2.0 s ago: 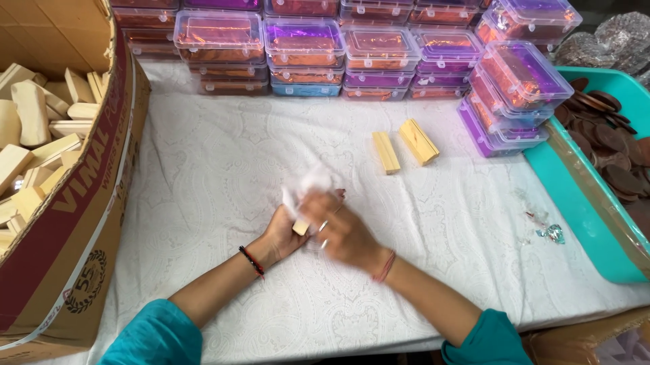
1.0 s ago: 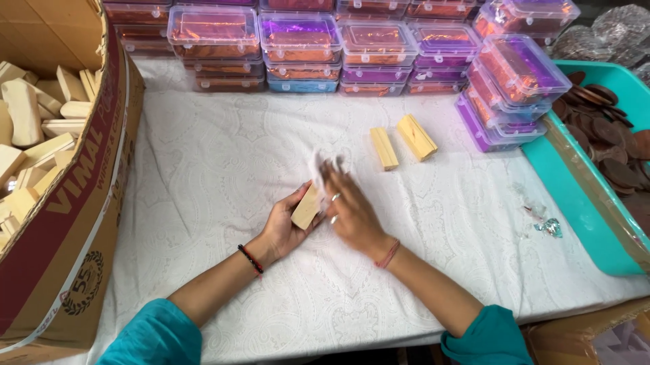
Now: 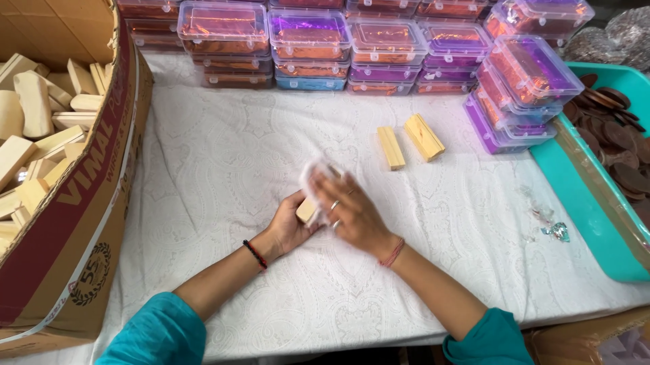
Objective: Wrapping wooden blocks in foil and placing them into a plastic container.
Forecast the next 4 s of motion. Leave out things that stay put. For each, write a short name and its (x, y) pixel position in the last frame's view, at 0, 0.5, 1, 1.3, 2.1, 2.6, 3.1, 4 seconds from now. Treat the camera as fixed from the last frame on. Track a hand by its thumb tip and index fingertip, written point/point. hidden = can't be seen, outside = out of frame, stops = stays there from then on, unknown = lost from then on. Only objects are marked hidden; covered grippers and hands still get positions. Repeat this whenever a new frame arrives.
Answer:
white cloth: (317, 178) (328, 195) (300, 202) (306, 214) (407, 170) (396, 178) (356, 215) (324, 195)
pale wooden block: (310, 207) (316, 210) (308, 184) (305, 187) (400, 142) (381, 147) (319, 188) (306, 172)
pale wooden block: (391, 147) (391, 147) (391, 147) (391, 147) (391, 147) (372, 153) (310, 194) (298, 178)
left hand: (308, 189)/(325, 191) (312, 187)/(335, 191) (288, 177)/(318, 172) (296, 181)/(326, 182) (307, 186)/(318, 174) (327, 199)/(327, 176) (331, 204)/(334, 182) (314, 189)/(323, 183)
right hand: (315, 210)/(303, 190) (327, 211)/(324, 183) (305, 227)/(301, 197) (321, 236)/(315, 233) (397, 160)/(412, 153) (384, 165)/(392, 160) (340, 217)/(341, 202) (334, 202)/(331, 177)

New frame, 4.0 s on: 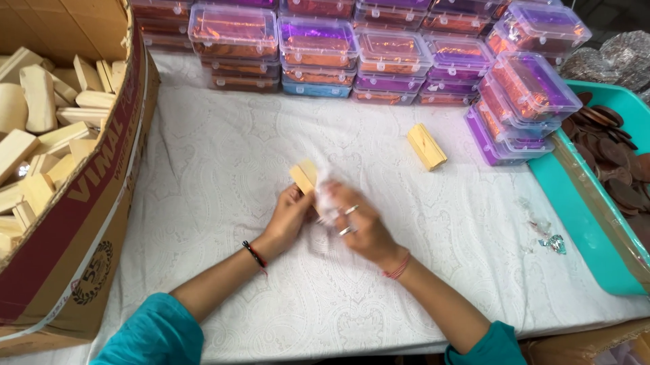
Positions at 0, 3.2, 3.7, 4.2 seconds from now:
white cloth: (325, 198) hidden (470, 196) (405, 215)
pale wooden block: (310, 173) (390, 183) stops
pale wooden block: (301, 179) (392, 187) stops
clear plastic container with hinged lid: hidden hidden (410, 168) (364, 175)
left hand: (315, 192)/(323, 187) (409, 335)/(423, 273) (412, 358)/(410, 363) unknown

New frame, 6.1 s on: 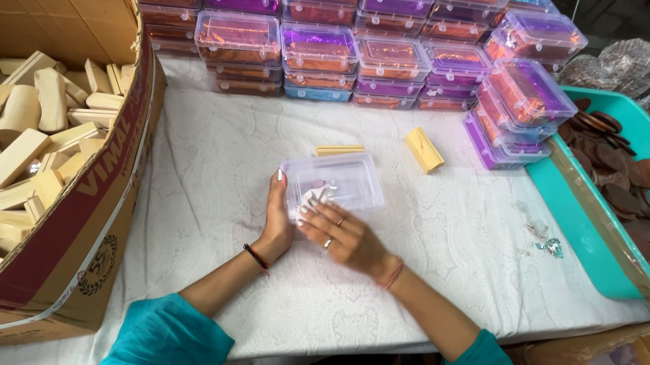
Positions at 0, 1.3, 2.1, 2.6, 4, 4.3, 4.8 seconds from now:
white cloth: (315, 199) (378, 178) (374, 178) (316, 231) (403, 187) (407, 189) (338, 177)
clear plastic container with hinged lid: (333, 186) (325, 187) (331, 202) (294, 172) (330, 220) (335, 214) (332, 220)
left hand: (280, 177)/(291, 169) (286, 184)/(287, 170) (309, 197)/(318, 197) (277, 188)/(265, 171) (300, 186)/(311, 174) (294, 177)/(314, 177) (291, 184)/(311, 178)
right hand: (319, 227)/(306, 221) (376, 183)/(373, 160) (376, 187)/(372, 169) (324, 236)/(318, 223) (395, 185)/(396, 173) (401, 174)/(408, 165) (348, 196)/(330, 183)

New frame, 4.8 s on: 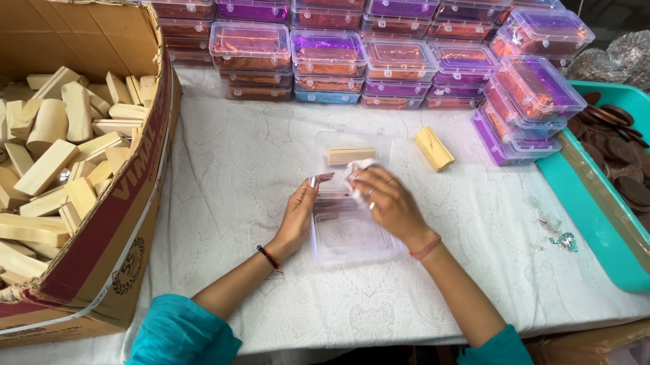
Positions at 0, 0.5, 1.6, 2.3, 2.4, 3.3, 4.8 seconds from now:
white cloth: (357, 176) (338, 153) (360, 162) (368, 181) (368, 165) (347, 173) (323, 203)
clear plastic container with hinged lid: (352, 218) (354, 226) (353, 223) (344, 209) (340, 196) (333, 182) (317, 177)
left hand: (312, 184)/(331, 177) (311, 183)/(336, 183) (311, 184)/(334, 182) (303, 176)/(322, 170) (298, 172)/(317, 165) (287, 169)/(306, 158) (274, 160)/(292, 150)
right hand: (367, 194)/(350, 182) (347, 161)/(336, 149) (366, 166)/(358, 157) (383, 187)/(377, 188) (381, 182)/(375, 182) (357, 186)/(351, 182) (335, 210)/(323, 202)

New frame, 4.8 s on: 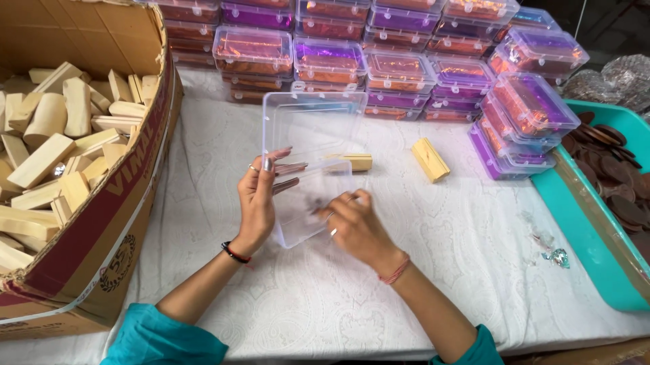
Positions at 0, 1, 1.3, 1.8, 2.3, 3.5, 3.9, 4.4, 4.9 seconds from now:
white cloth: (317, 209) (333, 206) (316, 235) (387, 197) (327, 178) (296, 198) (337, 174) (307, 198) (322, 153)
clear plastic container with hinged lid: (312, 182) (311, 173) (340, 174) (334, 178) (330, 185) (317, 171) (305, 176) (331, 191) (346, 193)
left hand: (268, 162)/(287, 153) (276, 172)/(284, 152) (299, 185)/(287, 157) (283, 162)/(310, 165) (298, 177)/(317, 159) (274, 172)/(306, 165) (257, 162)/(291, 149) (305, 193)/(327, 186) (314, 198)/(335, 208)
right hand: (329, 217)/(317, 208) (335, 208)/(326, 205) (301, 241)/(298, 212) (393, 190)/(385, 201) (337, 214)/(331, 200) (302, 237)/(298, 201) (321, 221)/(328, 195) (324, 212)/(314, 183) (337, 206)/(323, 176)

